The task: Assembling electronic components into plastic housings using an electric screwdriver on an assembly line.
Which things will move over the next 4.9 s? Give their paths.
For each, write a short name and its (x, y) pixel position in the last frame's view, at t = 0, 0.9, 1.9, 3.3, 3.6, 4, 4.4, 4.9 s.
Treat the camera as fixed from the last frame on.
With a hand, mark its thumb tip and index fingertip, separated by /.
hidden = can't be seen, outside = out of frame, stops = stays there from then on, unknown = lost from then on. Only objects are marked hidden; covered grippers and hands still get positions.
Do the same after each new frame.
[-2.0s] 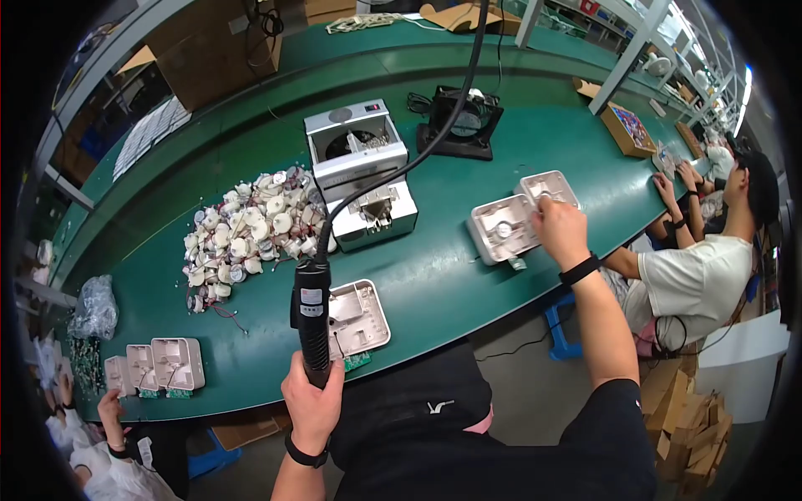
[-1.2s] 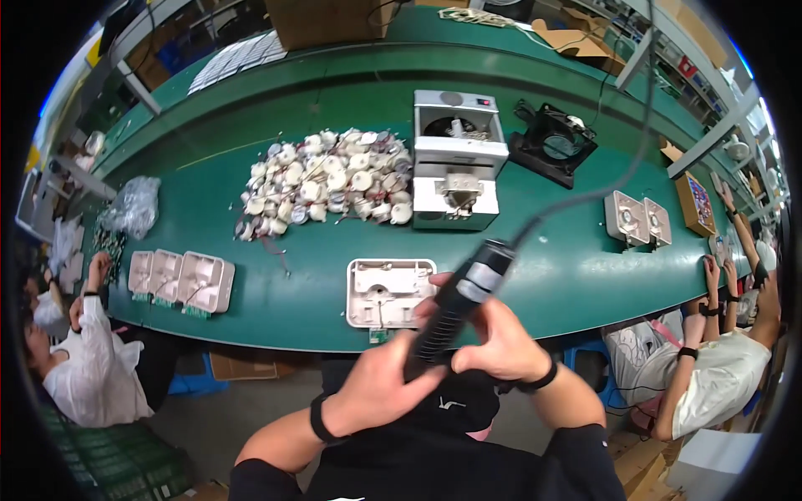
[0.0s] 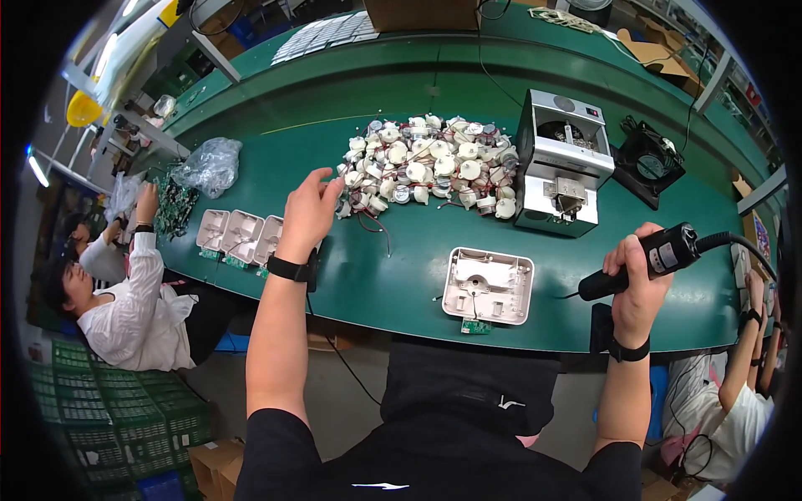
black electric screwdriver: (642, 261) (468, 325) (457, 314) (624, 325) (650, 295) (651, 277) (657, 281) (681, 252)
small round motor with wires: hidden (422, 178) (436, 194) (416, 247) (424, 273) (462, 291) (473, 289) (480, 279)
left hand: (339, 182)/(327, 173) (388, 174)/(427, 162) (437, 193)/(443, 187) (410, 259)/(417, 220) (425, 274)/(439, 247) (461, 306)/(466, 280) (469, 301)/(472, 281) (478, 291)/(479, 263)
right hand: (629, 240)/(636, 232) (416, 350)/(440, 297) (410, 332)/(443, 295) (599, 325)/(614, 291) (629, 278)/(650, 261) (628, 257)/(644, 248) (635, 260)/(648, 252) (664, 219)/(668, 210)

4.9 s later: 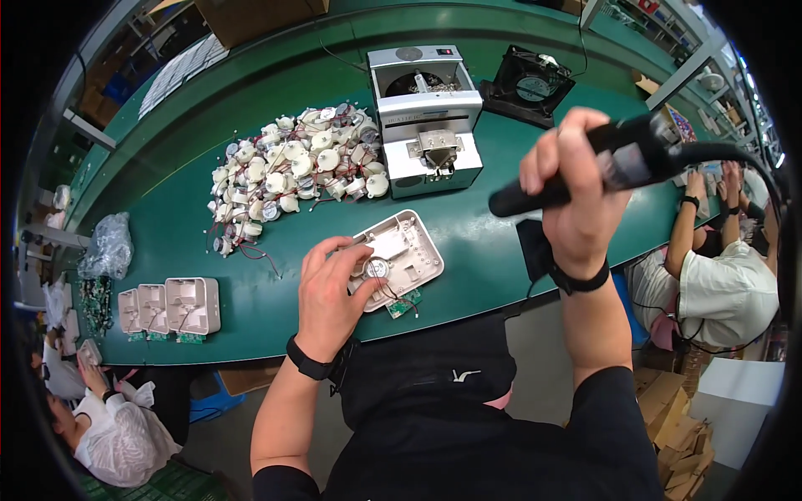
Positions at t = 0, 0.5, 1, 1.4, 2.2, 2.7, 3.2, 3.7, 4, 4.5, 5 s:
black electric screwdriver: (589, 167) (503, 60) (496, 189) (479, 214) (516, 115) (436, 210) (421, 204) (573, 296) (567, 285) (574, 212) (633, 167)
white plastic housing: (393, 258) (395, 254) (418, 257) (417, 259) (421, 256) (417, 258) (417, 255) (422, 254) (419, 254) (450, 244) (552, 210)
small round motor with wires: (376, 268) (385, 261) (408, 262) (410, 263) (409, 263) (409, 262) (409, 261) (409, 260) (409, 262) (437, 248) (547, 210)
left hand: (379, 281)/(368, 253) (379, 269)/(349, 229) (404, 268)/(376, 226) (406, 271)/(379, 228) (412, 307)/(373, 225) (414, 303)/(376, 224) (414, 301)/(376, 221) (398, 306)/(370, 264) (376, 310)/(354, 273) (371, 317)/(349, 281) (237, 335)/(214, 317)
right hand: (553, 136)/(557, 123) (461, 28)/(468, 41) (440, 184)/(453, 163) (423, 218)/(438, 196) (479, 81)/(480, 73) (376, 226)/(395, 195) (370, 216)/(383, 192) (560, 291)/(548, 245) (509, 287)/(527, 233) (536, 193)/(553, 175) (618, 146)/(621, 143)

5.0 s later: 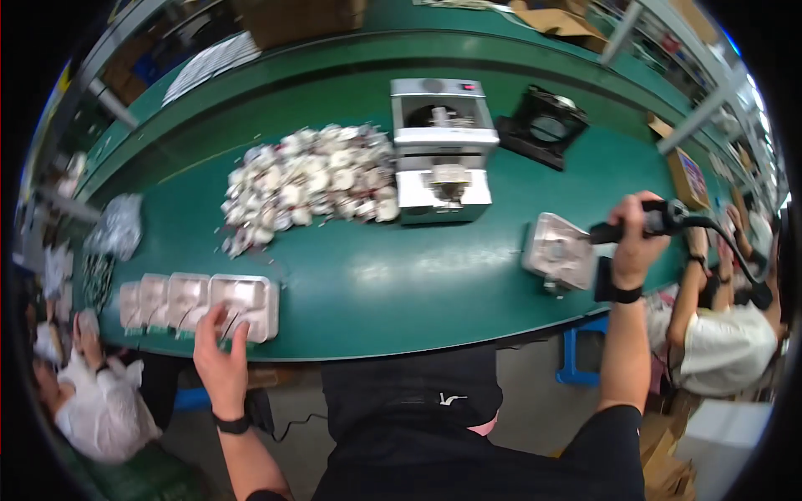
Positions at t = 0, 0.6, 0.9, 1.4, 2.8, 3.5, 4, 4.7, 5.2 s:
black electric screwdriver: (642, 222) (697, 190) (684, 239) (577, 259) (508, 301) (467, 381) (519, 330) (589, 155) (542, 159)
white plastic housing: (559, 252) (642, 228) stops
white plastic housing: (244, 307) (253, 300) (310, 294) (429, 286) (429, 286) (429, 286) (429, 286) (434, 282) (447, 267)
white plastic housing: (188, 301) (193, 297) (234, 297) (340, 285) stops
small round motor with wires: (554, 252) hidden hidden hidden (642, 229) stops
small round motor with wires: hidden hidden hidden hidden (429, 369) (412, 303) (421, 295) (418, 287) (428, 273)
left hand: (243, 329)/(223, 309) (228, 307)/(217, 300) (276, 302)/(264, 293) (313, 274)/(301, 263) (421, 376)/(442, 339) (417, 317)/(409, 292) (420, 304)/(413, 283) (414, 292)/(409, 273) (431, 278)/(424, 259)
right hand: (630, 199)/(634, 196) (693, 165)/(693, 171) (681, 208)/(685, 203) (573, 231)/(580, 221) (479, 316)/(474, 272) (452, 410)/(441, 370) (483, 353)/(481, 315) (569, 108)/(553, 113) (503, 122)/(503, 137)

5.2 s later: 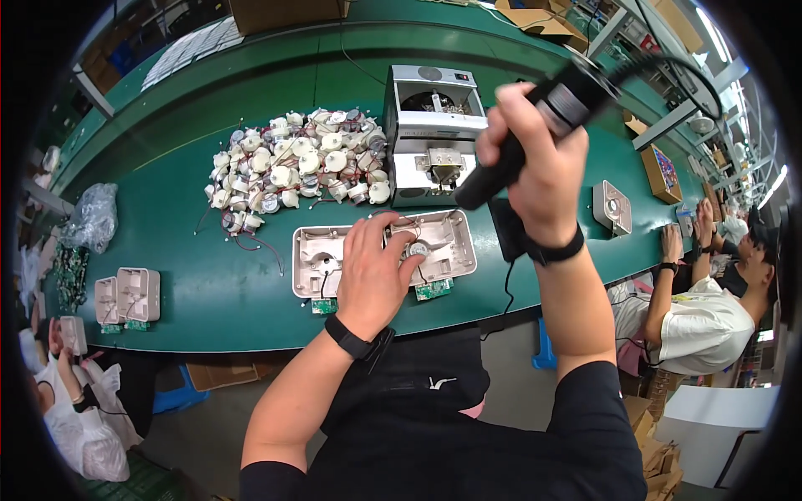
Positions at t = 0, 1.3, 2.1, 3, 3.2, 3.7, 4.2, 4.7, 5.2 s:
black electric screwdriver: (536, 135) (549, 112) (480, 203) (557, 216) (584, 181) (526, 104) (562, 139) (528, 108) (573, 209)
small round motor with wires: hidden hidden hidden hidden hidden (240, 207) (254, 217) (175, 221) (301, 274)
left hand: (415, 259)/(408, 241) (418, 262)/(406, 239) (410, 293)/(402, 230) (373, 282)/(351, 233) (258, 246)/(249, 235) (251, 224)/(246, 208) (251, 233)/(237, 206) (175, 230)/(172, 201) (299, 288)/(296, 258)
right hand: (502, 100)/(498, 115) (520, 80)/(518, 81) (429, 199)/(441, 186) (557, 181)/(545, 165) (584, 142)/(572, 131) (498, 70)/(497, 72) (541, 96)/(533, 93) (500, 74)/(497, 82) (561, 177)/(543, 161)

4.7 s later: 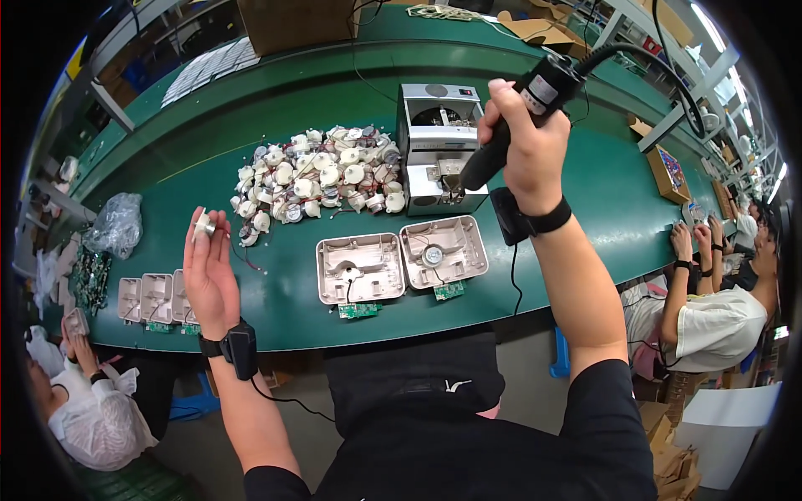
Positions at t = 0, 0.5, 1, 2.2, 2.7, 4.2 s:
black electric screwdriver: (524, 118) (562, 200) (560, 219) (421, 218) (515, 172) (404, 223)
white plastic housing: (360, 268) (360, 268) (360, 268) (367, 270) (371, 262) (383, 267)
small round motor with wires: (205, 225) (324, 276) (344, 277) (368, 274) (366, 273) hidden
left hand: (206, 233)/(202, 208) (322, 289)/(320, 262) (347, 289)/(347, 265) (371, 286)/(363, 264) (370, 300)/(351, 253) (387, 311)/(358, 243)
right hand: (497, 88)/(495, 96) (548, 172)/(534, 161) (539, 202)/(525, 184) (366, 229)/(379, 207) (477, 151)/(477, 143) (350, 243)/(363, 219)

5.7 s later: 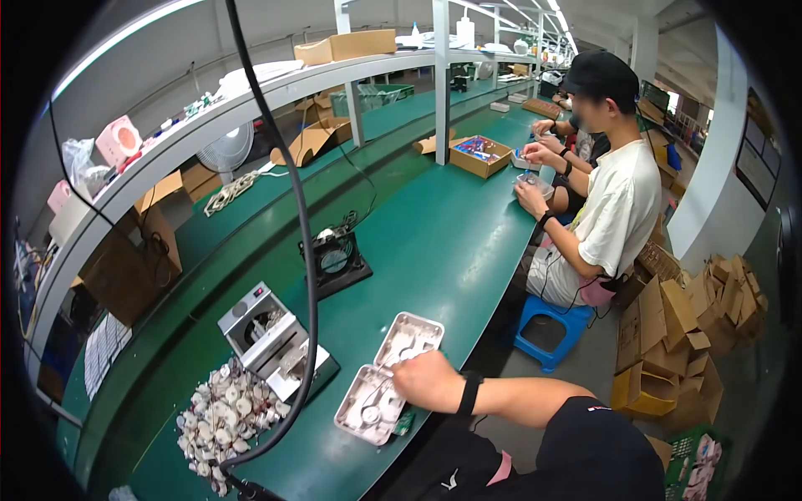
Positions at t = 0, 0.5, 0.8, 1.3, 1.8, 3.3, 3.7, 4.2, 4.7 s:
black electric screwdriver: (254, 491) (261, 476) (316, 471) (366, 426) (363, 345) (364, 325) (367, 324) (370, 326) (363, 358)
white plastic housing: (410, 343) (466, 210) (437, 211) (437, 211) (437, 211) hidden hidden hidden hidden
white plastic housing: (372, 405) (434, 234) (404, 236) (404, 236) (404, 236) hidden hidden hidden hidden
white plastic housing: outside outside outside outside outside (340, 417) stops
white plastic housing: outside outside outside outside outside (318, 461) stops
small round motor with wires: (371, 415) (433, 236) hidden hidden hidden hidden hidden hidden hidden
small round motor with wires: hidden hidden hidden hidden hidden (220, 485) (218, 484) outside (280, 487)
left hand: outside outside (369, 495)/(344, 484) outside outside (229, 497)/(204, 485) (225, 491)/(210, 482) outside/(210, 491) (296, 492)/(272, 473)
right hand: (404, 381)/(407, 379) (450, 220)/(454, 222) (377, 356)/(373, 343) (361, 434)/(346, 417) (341, 342)/(343, 325) (341, 318)/(348, 318) (345, 317)/(352, 317) (348, 318)/(354, 316) (338, 378)/(332, 359)

